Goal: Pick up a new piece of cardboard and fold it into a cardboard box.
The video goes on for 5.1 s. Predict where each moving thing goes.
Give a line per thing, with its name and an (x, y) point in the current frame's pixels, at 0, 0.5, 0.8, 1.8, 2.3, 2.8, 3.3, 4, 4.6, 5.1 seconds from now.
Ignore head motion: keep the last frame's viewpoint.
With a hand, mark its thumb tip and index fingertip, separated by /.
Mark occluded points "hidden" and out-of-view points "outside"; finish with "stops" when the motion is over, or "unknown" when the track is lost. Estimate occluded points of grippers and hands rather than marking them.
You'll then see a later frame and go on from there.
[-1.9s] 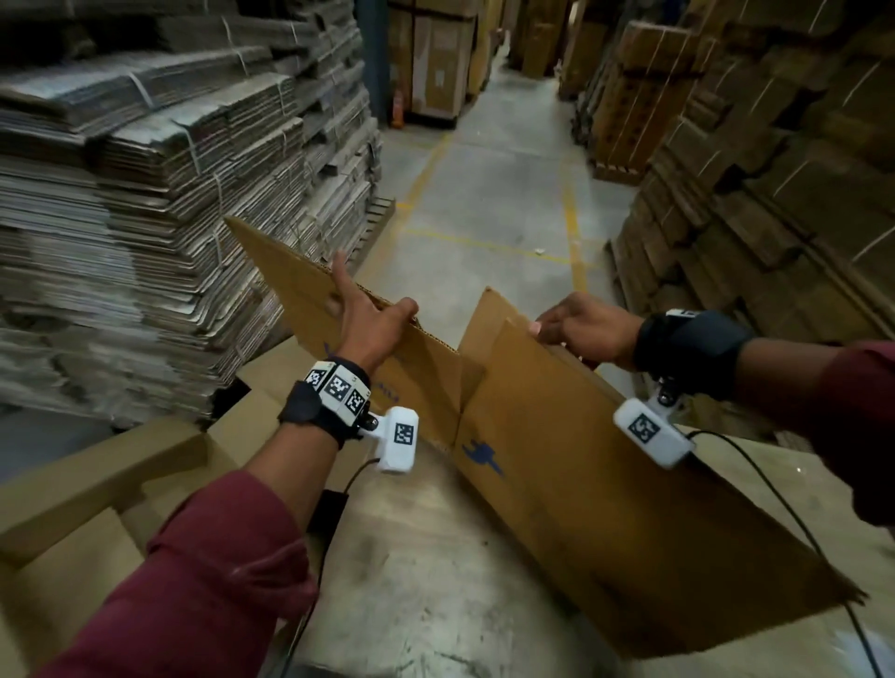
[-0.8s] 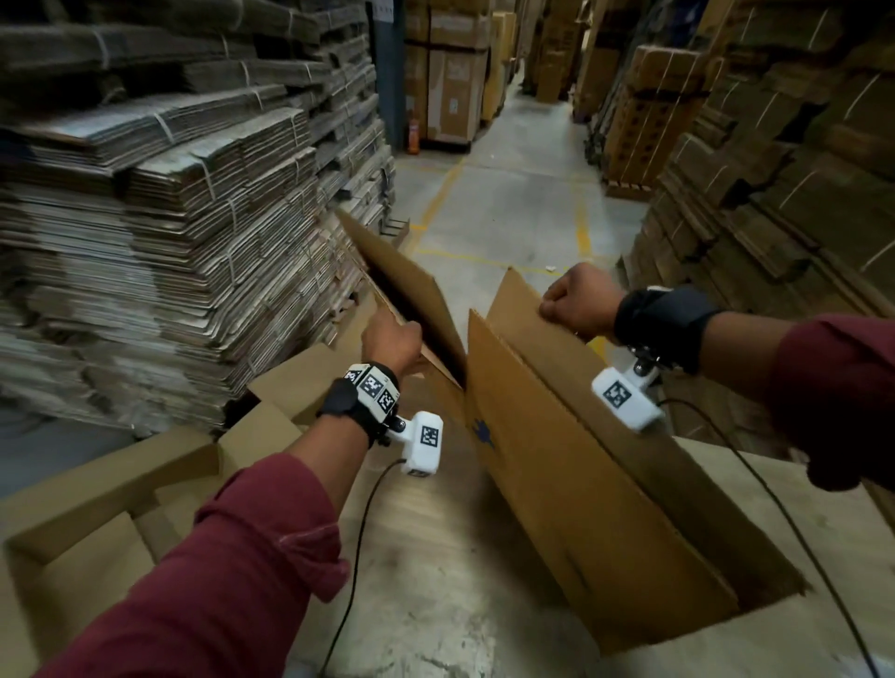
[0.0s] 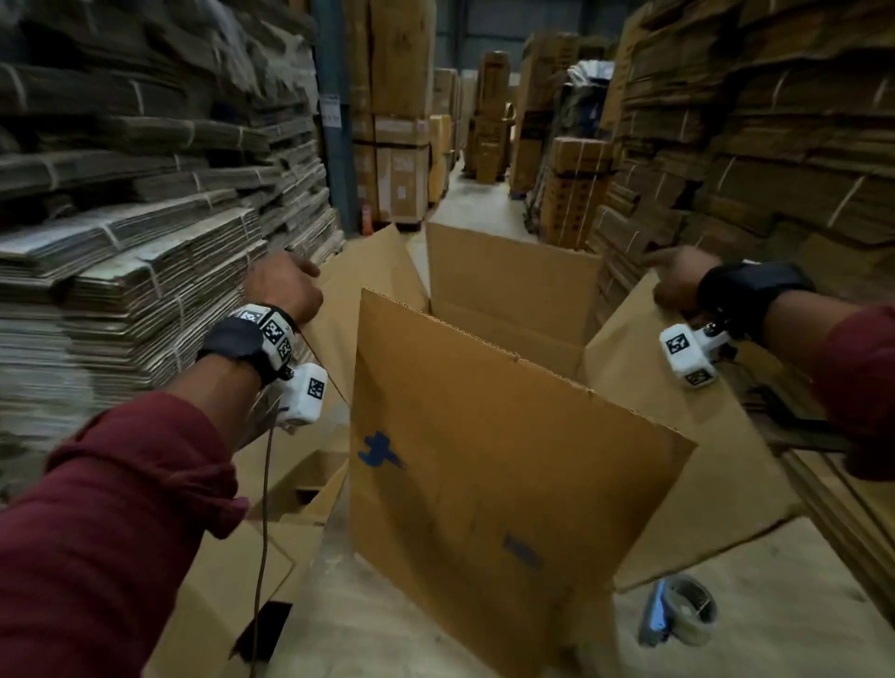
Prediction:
brown cardboard box with blue logo: (510, 419) (473, 453) (444, 466) (458, 528) (476, 536) (488, 523) (465, 538) (468, 519) (466, 550) (464, 570)
left hand: (313, 292)/(320, 275) (341, 316)/(339, 306) (334, 324)/(334, 310) (440, 539)/(370, 479) (425, 551)/(375, 496) (421, 548)/(405, 504) (398, 526)/(394, 528) (412, 385)/(394, 342) (450, 564)/(430, 508) (457, 577)/(431, 511)
right hand: (669, 295)/(648, 275) (617, 410)/(572, 362) (560, 403)/(540, 403) (468, 675)/(494, 616) (573, 659)/(519, 614) (590, 517)/(592, 419) (525, 526)/(517, 459) (495, 515)/(555, 487) (550, 508)/(599, 540) (549, 551)/(569, 491)

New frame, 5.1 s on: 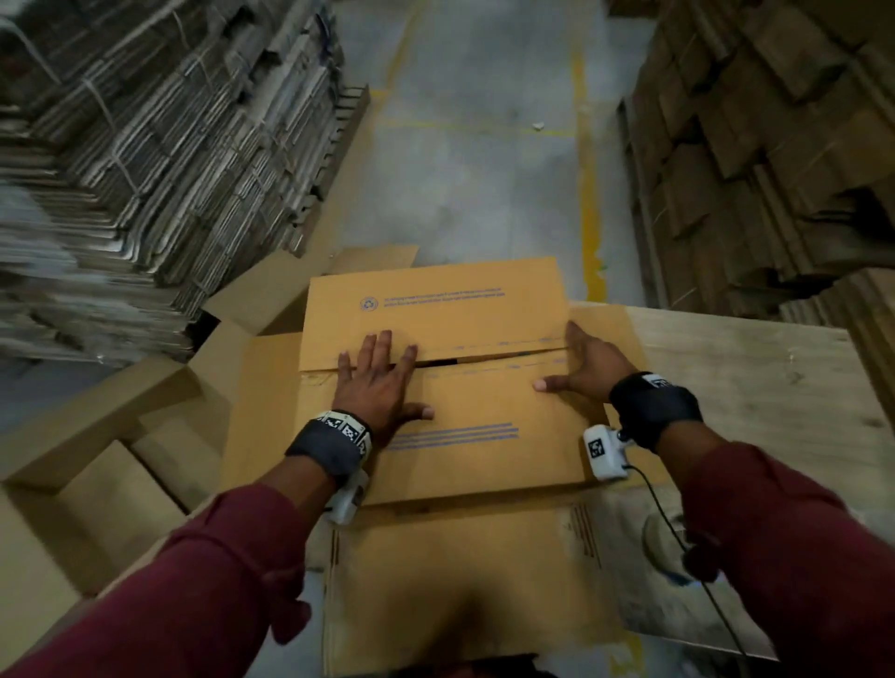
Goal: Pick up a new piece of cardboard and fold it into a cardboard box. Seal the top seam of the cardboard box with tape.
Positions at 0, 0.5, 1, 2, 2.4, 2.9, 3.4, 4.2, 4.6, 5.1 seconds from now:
brown cardboard box with blue logo: (445, 398) (448, 391) (450, 372) (457, 370) (449, 375) (473, 364) stops
blue tape dispenser with clear tape roll: (668, 548) (668, 548) (668, 548) (651, 378) (501, 310) (390, 301) (364, 340) (362, 329) (315, 318) (328, 294)
left hand: (434, 407)/(409, 342) (454, 391)/(429, 358) (531, 394)/(495, 342) (435, 388)/(395, 329) (389, 383)/(351, 336) (305, 280)/(339, 329) (330, 320)/(333, 329) (290, 307)/(309, 313) (276, 316)/(277, 316) (282, 292)/(270, 293)
right hand: (536, 384)/(571, 320) (575, 404)/(603, 342) (627, 410)/(629, 414) (670, 371)/(661, 340) (508, 314)/(514, 309) (391, 323)/(391, 303) (376, 375)/(352, 278) (363, 353)/(348, 306) (319, 348)/(311, 295) (333, 326)/(324, 252)

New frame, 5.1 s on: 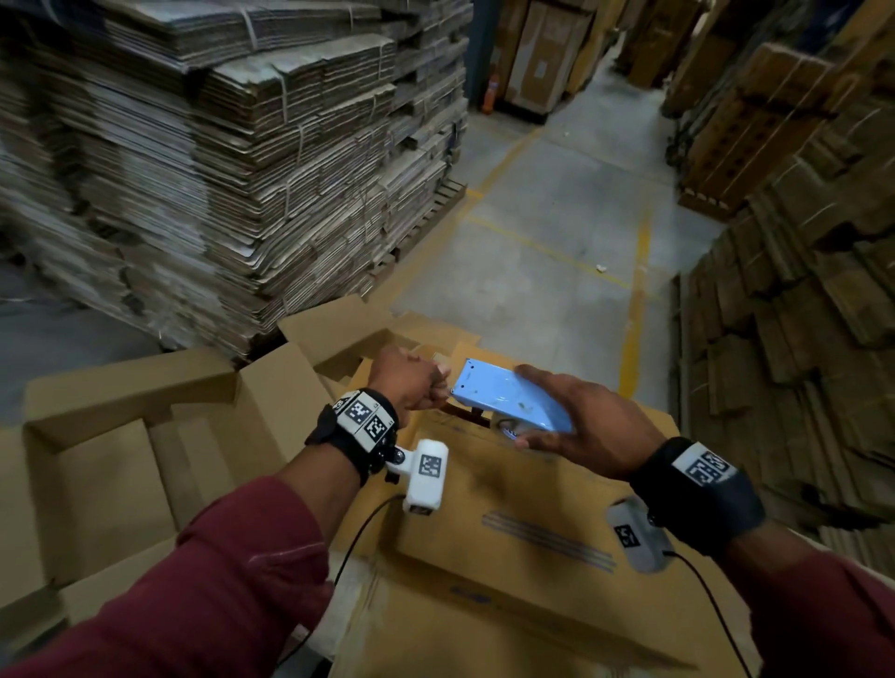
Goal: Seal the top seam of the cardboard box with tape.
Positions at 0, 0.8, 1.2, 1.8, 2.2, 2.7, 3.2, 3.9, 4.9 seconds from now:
blue tape dispenser with clear tape roll: (512, 401) (514, 434) (519, 418) (536, 432) (517, 432) (512, 435) (504, 436) stops
left hand: (443, 372)/(434, 370) (415, 394)/(398, 383) (409, 395)/(403, 388) (414, 409)/(409, 404) (408, 398)/(405, 392) (414, 423)/(407, 417) (429, 427)/(402, 429) (418, 420)/(412, 413) (450, 463)/(418, 401)
right hand: (518, 436)/(519, 363) (516, 461)/(504, 416) (521, 444)/(509, 404) (542, 456)/(524, 416) (519, 449)/(506, 416) (518, 455)/(501, 422) (511, 456)/(493, 425) stops

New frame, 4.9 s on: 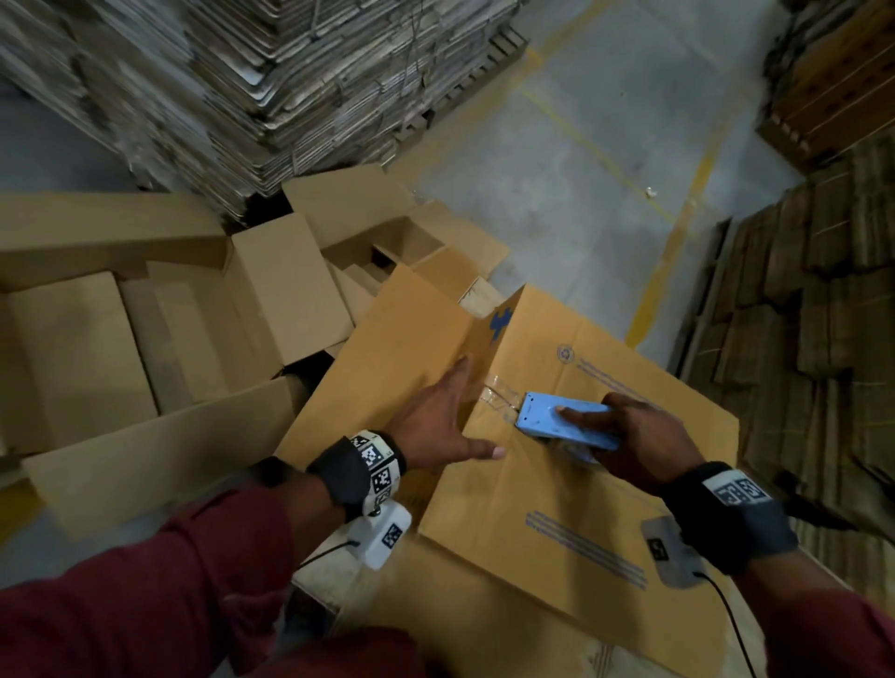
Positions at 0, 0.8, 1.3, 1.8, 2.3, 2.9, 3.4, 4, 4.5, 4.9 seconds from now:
blue tape dispenser with clear tape roll: (569, 424) (568, 424) (566, 420) (624, 452) (699, 498) (668, 491) (686, 497) (763, 524) (794, 563) (793, 555)
left hand: (503, 450)/(469, 355) (510, 422)/(467, 404) (539, 476)/(542, 376) (533, 493)/(538, 395) (537, 492)/(544, 394) (656, 573)/(618, 458) (590, 526)/(566, 422) (588, 524)/(575, 426) (583, 518)/(566, 424) (581, 518)/(565, 422)
right hand: (572, 452)/(557, 407) (572, 451)/(556, 410) (573, 446)/(558, 398) (624, 471)/(600, 421) (698, 519)/(679, 463) (667, 519)/(651, 463) (693, 520)/(668, 468) (763, 547)/(742, 490) (787, 582)/(766, 528) (789, 570)/(768, 518)

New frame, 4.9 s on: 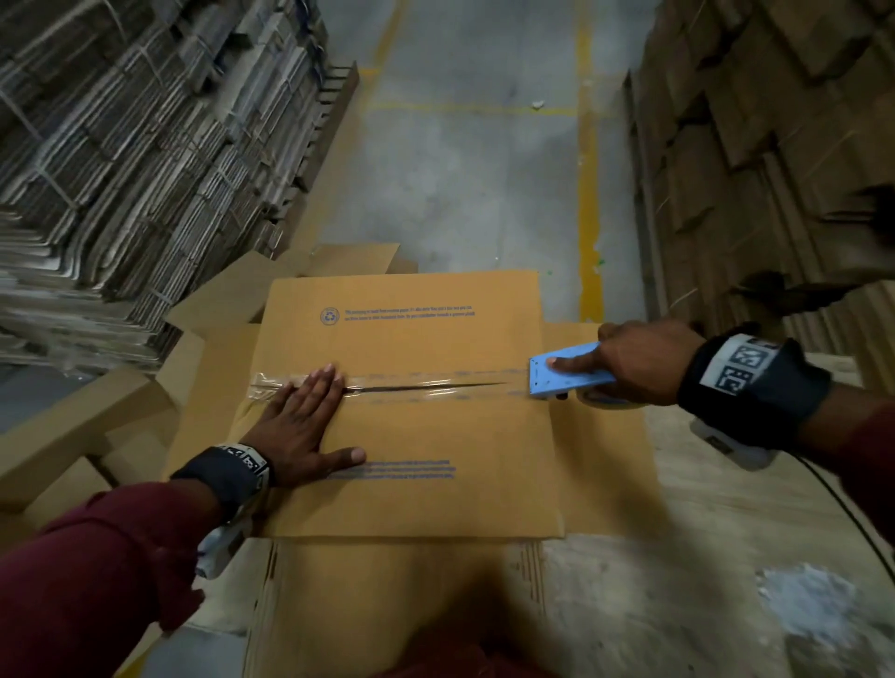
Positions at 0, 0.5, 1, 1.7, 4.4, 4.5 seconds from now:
blue tape dispenser with clear tape roll: (576, 373) (564, 376) (602, 374) (649, 394) (620, 422) (620, 422)
left hand: (360, 452)/(341, 376) (520, 460)/(467, 370) (561, 442)/(505, 366) (564, 445)/(522, 356) (486, 465)/(450, 387) (480, 471)/(448, 391)
right hand: (575, 390)/(541, 353) (563, 392)/(529, 356) (607, 394)/(573, 358) (658, 416)/(626, 386) (479, 452)/(488, 390) (479, 454)/(492, 391)

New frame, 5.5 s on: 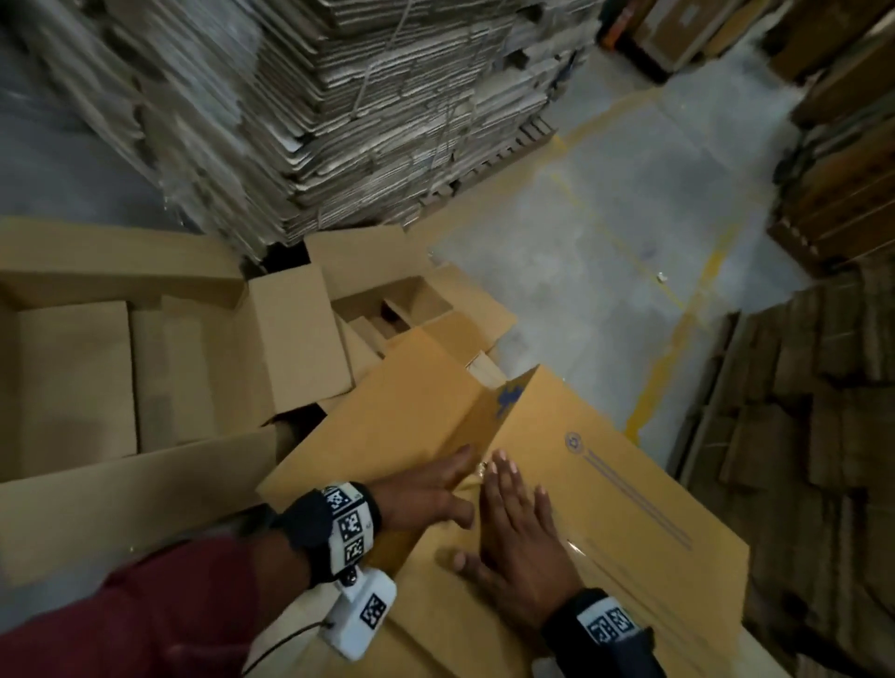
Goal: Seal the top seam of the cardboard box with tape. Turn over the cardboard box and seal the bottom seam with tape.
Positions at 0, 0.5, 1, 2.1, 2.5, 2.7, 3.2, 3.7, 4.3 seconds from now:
brown cardboard box with blue logo: (573, 545) (573, 545) (573, 545) (567, 573) (565, 570) (551, 553) (540, 539) (606, 539) (637, 564)
left hand: (474, 526)/(470, 446) (473, 552)/(459, 468) (485, 520)/(473, 429) outside/(583, 569) outside/(631, 616) outside/(614, 611) outside/(622, 664) outside/(608, 633) outside/(655, 655)
right hand: (450, 554)/(489, 464) (441, 572)/(492, 466) (463, 567)/(518, 469) outside/(689, 674) outside outside/(664, 673) (694, 652)/(682, 595) outside outside

